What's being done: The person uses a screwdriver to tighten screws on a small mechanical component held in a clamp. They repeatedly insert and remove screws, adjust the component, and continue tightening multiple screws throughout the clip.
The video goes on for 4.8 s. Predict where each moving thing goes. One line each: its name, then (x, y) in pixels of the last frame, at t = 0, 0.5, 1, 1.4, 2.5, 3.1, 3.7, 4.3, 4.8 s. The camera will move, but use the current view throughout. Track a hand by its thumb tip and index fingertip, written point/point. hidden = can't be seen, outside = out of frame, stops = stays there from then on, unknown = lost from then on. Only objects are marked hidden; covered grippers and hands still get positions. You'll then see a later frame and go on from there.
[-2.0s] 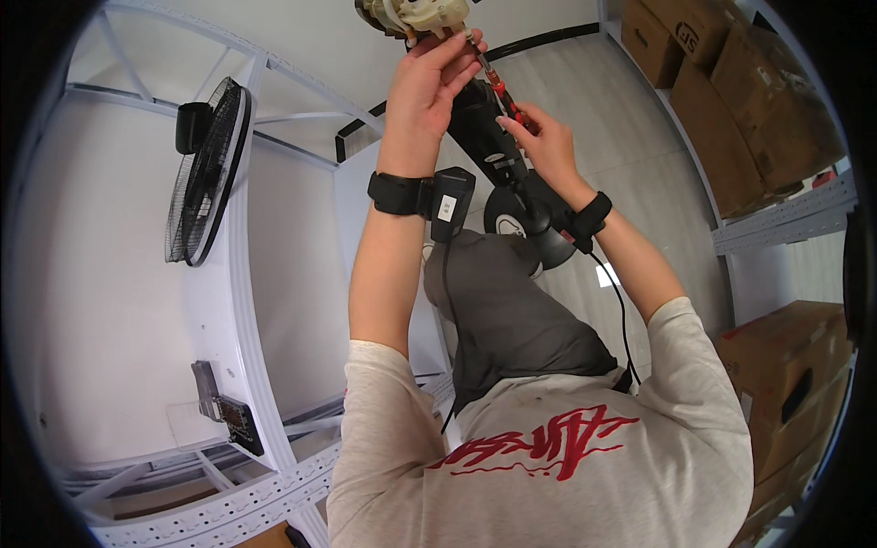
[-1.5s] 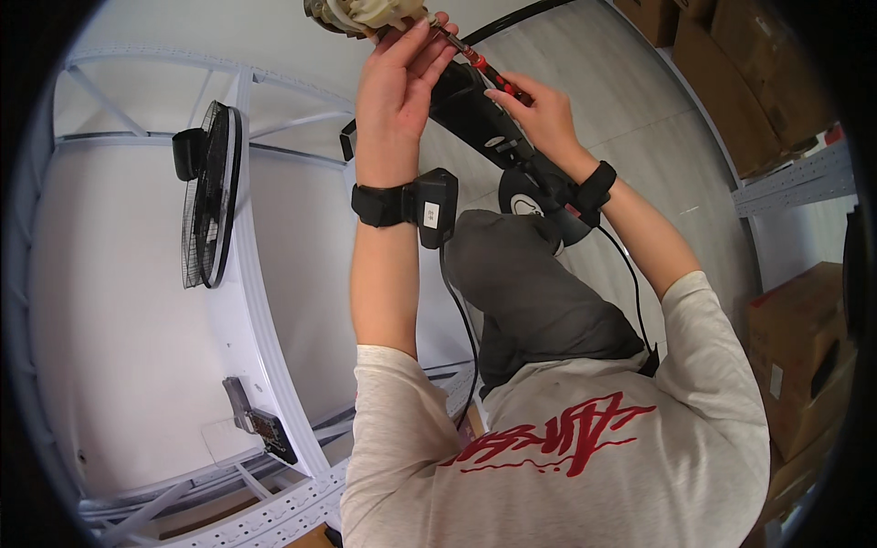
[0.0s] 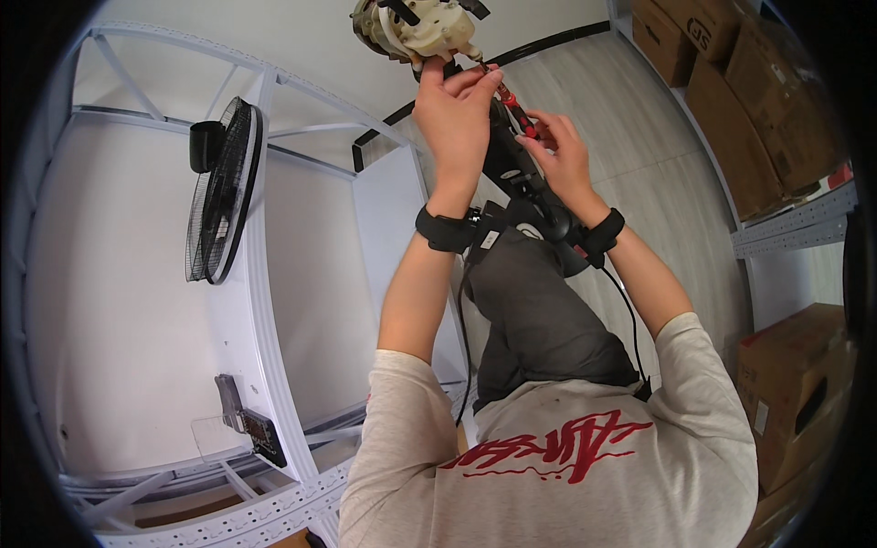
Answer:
left hand: (496, 74)/(458, 53) (502, 85)/(453, 47) (501, 81)/(461, 52) (502, 82)/(461, 52) (496, 49)/(481, 39) (493, 50)/(478, 39) (492, 52)/(477, 43) (501, 59)/(477, 41) (494, 59)/(471, 41)

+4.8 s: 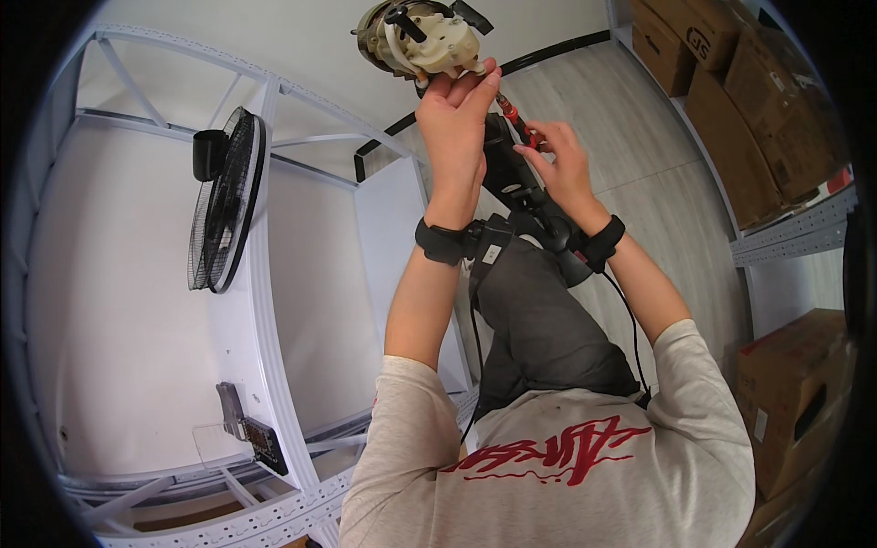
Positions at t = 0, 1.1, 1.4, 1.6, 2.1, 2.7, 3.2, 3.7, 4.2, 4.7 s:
red and black screwdriver: (513, 116) (512, 117) (509, 118) (513, 114) (513, 116) (519, 114) (514, 115) (514, 120) (521, 118) (563, 114)
black fan stand with exposed motor: (503, 164) (504, 162) (503, 163) (503, 163) (501, 162) (500, 161) (496, 158) (485, 154) (474, 158) (480, 165)
right hand: (520, 149)/(528, 124) (521, 149)/(525, 125) (518, 150)/(520, 115) (520, 150)/(522, 115) (518, 148)/(520, 112) (528, 145)/(526, 113) (525, 150)/(526, 124) (522, 145)/(520, 119) (530, 146)/(526, 123) (548, 142)/(547, 129)

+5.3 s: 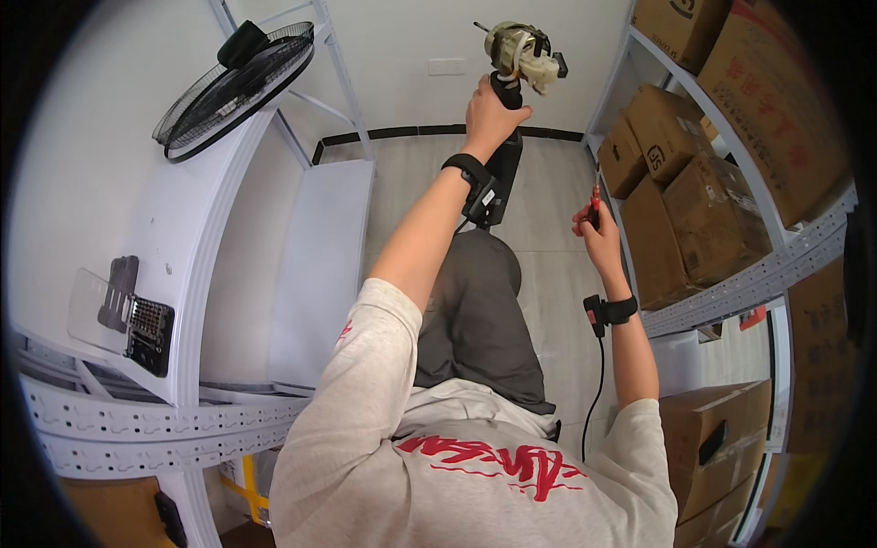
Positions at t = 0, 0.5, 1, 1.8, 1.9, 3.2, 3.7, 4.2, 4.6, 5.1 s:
red and black screwdriver: (595, 204) (602, 221) (606, 202) (268, 8) (235, 25) hidden (151, 37) stops
left hand: (535, 110)/(491, 77) (555, 89)/(483, 64) (542, 101)/(501, 72) (304, 128)/(306, 139) (279, 139)/(278, 150) (218, 146)/(221, 128) (219, 136)/(222, 129) (243, 119)/(241, 126) (239, 120)/(243, 128) (230, 115)/(237, 119)
right hand: (584, 220)/(582, 211) (598, 232)/(596, 224) (603, 215)/(600, 207) (364, 160)/(359, 137) (339, 145)/(335, 125) (265, 93)/(263, 104) (256, 83)/(251, 94) (247, 147)/(276, 154) (296, 184)/(299, 198) (376, 193)/(374, 209)

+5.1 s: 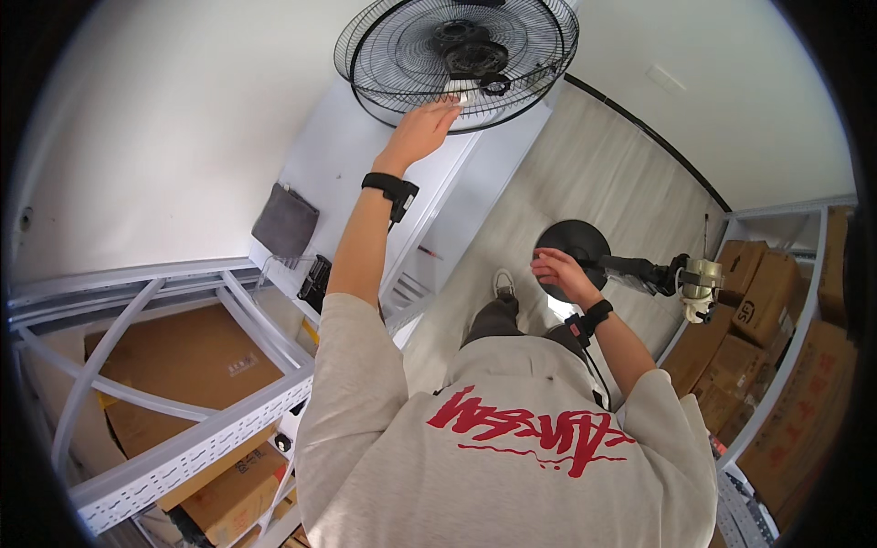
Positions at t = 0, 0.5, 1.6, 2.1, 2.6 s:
round black wire fan grille: (456, 52) (460, 52) (494, 88) hidden hidden
small white plastic part: (458, 92) (470, 115) (446, 308) hidden hidden
left hand: (453, 113)/(457, 109) (450, 124)/(459, 122) (457, 302)/(451, 289) (443, 342)/(436, 336) (434, 325)/(429, 326)

